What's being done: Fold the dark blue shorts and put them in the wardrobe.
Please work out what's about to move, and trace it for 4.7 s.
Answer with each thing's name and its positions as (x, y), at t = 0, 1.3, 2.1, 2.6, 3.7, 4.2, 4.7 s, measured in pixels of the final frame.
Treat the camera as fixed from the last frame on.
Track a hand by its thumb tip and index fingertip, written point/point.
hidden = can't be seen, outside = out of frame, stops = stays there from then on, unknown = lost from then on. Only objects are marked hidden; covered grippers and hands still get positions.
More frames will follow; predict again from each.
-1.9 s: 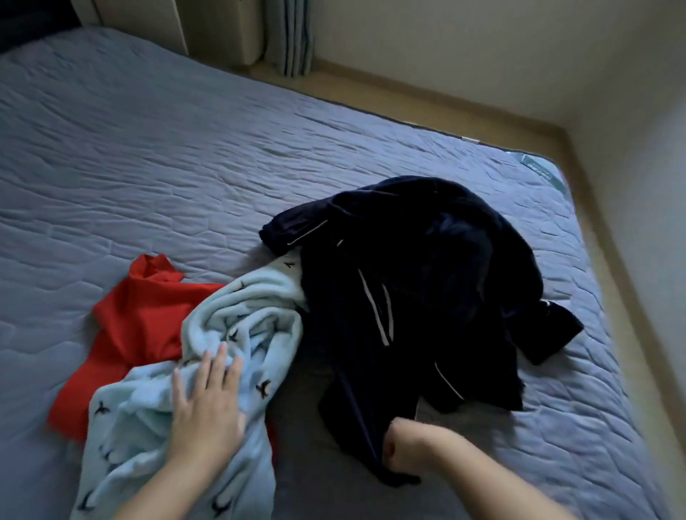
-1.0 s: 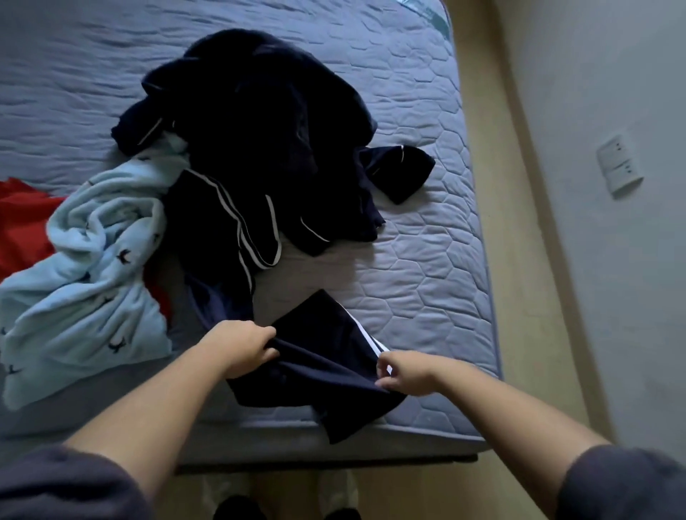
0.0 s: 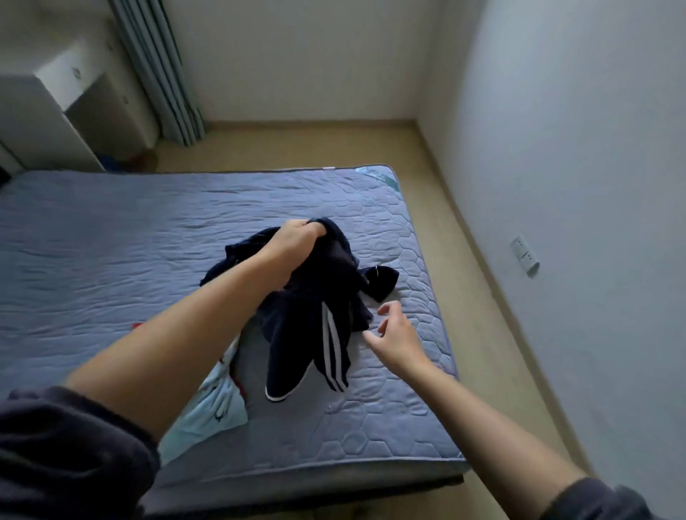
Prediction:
dark blue track pants with white side stripes: (305, 311) (352, 302) (295, 254) (280, 143) (338, 165) (283, 148) (312, 122)
left hand: (323, 232)/(330, 242) (354, 232)/(338, 221) (197, 72)/(192, 50) outside outside outside outside
right hand: (365, 334)/(375, 315) (363, 161)/(371, 155) (417, 106)/(436, 106) outside outside outside outside

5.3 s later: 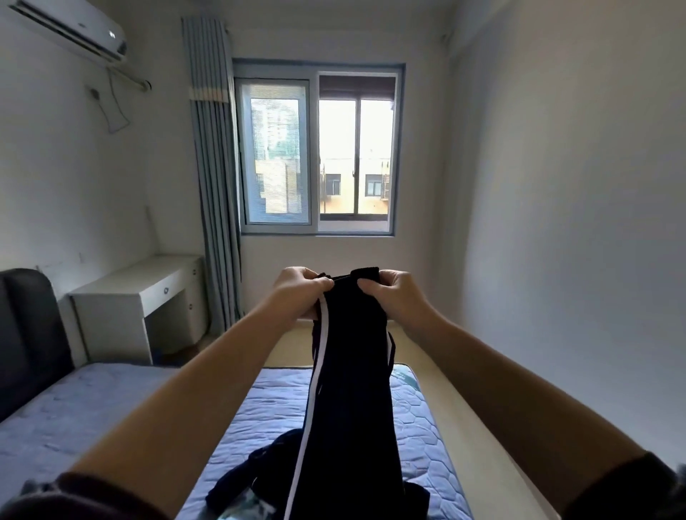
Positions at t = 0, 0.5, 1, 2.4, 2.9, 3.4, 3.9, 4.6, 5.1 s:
dark blue track pants with white side stripes: (348, 402) (342, 413) (347, 449) (310, 515) (292, 503) (320, 485) (315, 482) (309, 423) (314, 361)
left hand: (333, 282)/(326, 285) (277, 323)/(277, 319) (342, 388)/(347, 371) (276, 412)/(278, 434) (223, 396)/(232, 420) (275, 418)/(279, 396) (274, 390)/(288, 377) (282, 300)/(274, 286) (305, 257)/(308, 246)
right hand: (356, 284)/(357, 285) (415, 306)/(398, 305) (382, 309)/(377, 314) (313, 423)/(287, 417) (324, 403)/(315, 396) (340, 382)/(338, 371) (356, 388)/(340, 373) (357, 303)/(359, 298) (349, 269)/(349, 261)

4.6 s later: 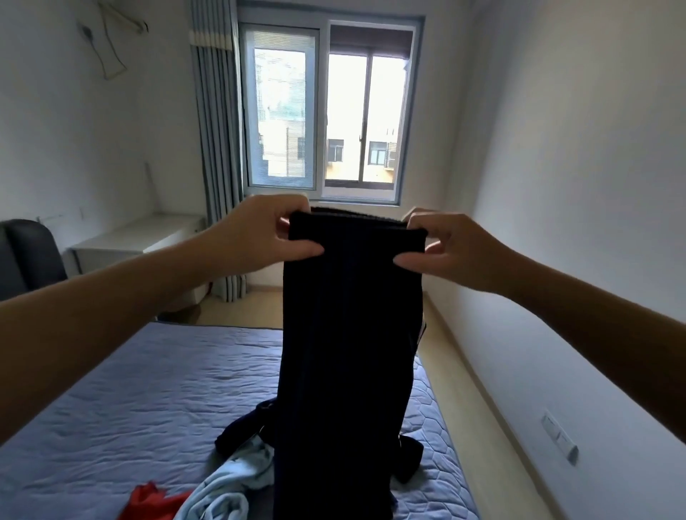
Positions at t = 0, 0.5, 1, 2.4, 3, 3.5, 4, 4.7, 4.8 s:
dark blue track pants with white side stripes: (345, 370) (337, 317) (378, 265) outside outside outside outside outside outside
left hand: (318, 251)/(311, 235) (332, 213)/(334, 202) (355, 131)/(352, 118) outside outside outside outside outside outside
right hand: (395, 257)/(397, 252) (375, 228)/(374, 219) (405, 138)/(404, 124) outside outside outside outside outside outside

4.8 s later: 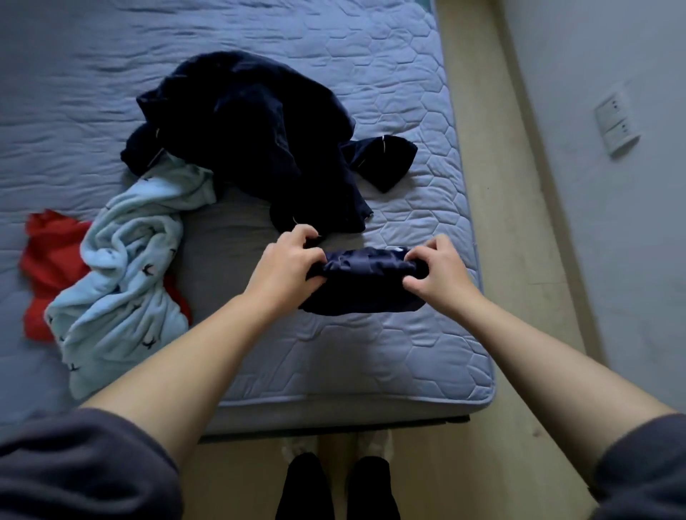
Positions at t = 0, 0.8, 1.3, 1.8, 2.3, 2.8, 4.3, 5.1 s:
dark blue track pants with white side stripes: (362, 281) (344, 371) (347, 371) (348, 373) (413, 386) hidden hidden hidden
left hand: (322, 275)/(321, 259) (318, 392)/(315, 381) (326, 336)/(307, 331) (333, 346)/(319, 341) (366, 346)/(348, 292) unknown
right hand: (407, 277)/(405, 261) (378, 402)/(381, 392) (361, 345)/(365, 349) (369, 354)/(382, 351) (439, 392)/(461, 363) unknown

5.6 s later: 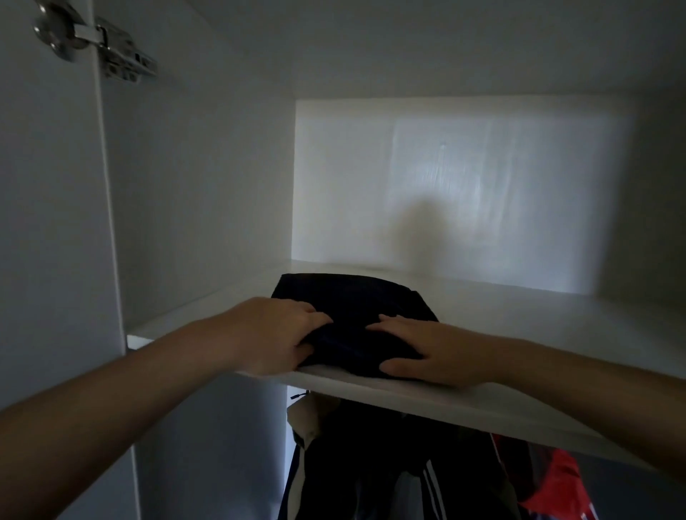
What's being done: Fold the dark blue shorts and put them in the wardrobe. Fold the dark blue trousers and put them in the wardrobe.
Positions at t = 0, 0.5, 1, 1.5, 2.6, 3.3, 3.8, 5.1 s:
dark blue track pants with white side stripes: (352, 319) (311, 269) (311, 259) (307, 256) hidden hidden hidden hidden
left hand: (320, 343)/(342, 320) (259, 288)/(280, 271) (274, 275)/(290, 260) (306, 278)/(314, 268) unknown
right hand: (379, 363)/(362, 325) (297, 293)/(308, 276) (301, 280)/(312, 266) (338, 292)/(344, 272) unknown

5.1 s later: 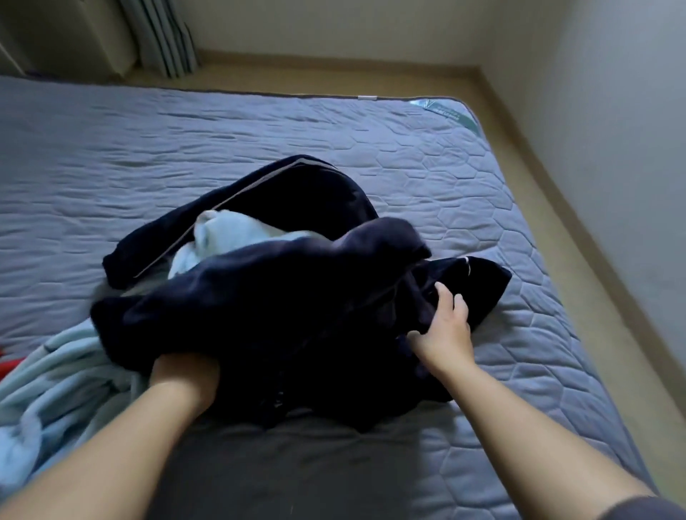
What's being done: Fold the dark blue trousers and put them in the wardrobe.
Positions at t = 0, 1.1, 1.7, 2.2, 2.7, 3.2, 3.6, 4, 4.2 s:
navy fleece pajama top with piped cuffs: (289, 316) (224, 449) (377, 487) outside (347, 511) stops
light blue patterned fleece garment: (236, 236) (273, 313) (348, 327) (341, 359) (358, 357) stops
dark blue trousers with thin white piping: (284, 191) (284, 191) (284, 191) (284, 191) (284, 191) (331, 252) (331, 243) (329, 252) (333, 252)
left hand: (212, 378)/(217, 365) (182, 447)/(248, 384) (316, 428)/(334, 374) (255, 405)/(228, 344) (347, 386)/(317, 342) (350, 389)/(321, 342) (342, 417)/(322, 367) (347, 409)/(322, 364) (345, 410)/(320, 364)
right hand: (412, 333)/(437, 282) (320, 391)/(323, 373) (457, 373)/(439, 376) (381, 418)/(377, 361) (414, 339)/(424, 305) (417, 325)/(423, 328) (440, 348)/(429, 352) (428, 320)/(433, 301) (435, 297)/(428, 305)

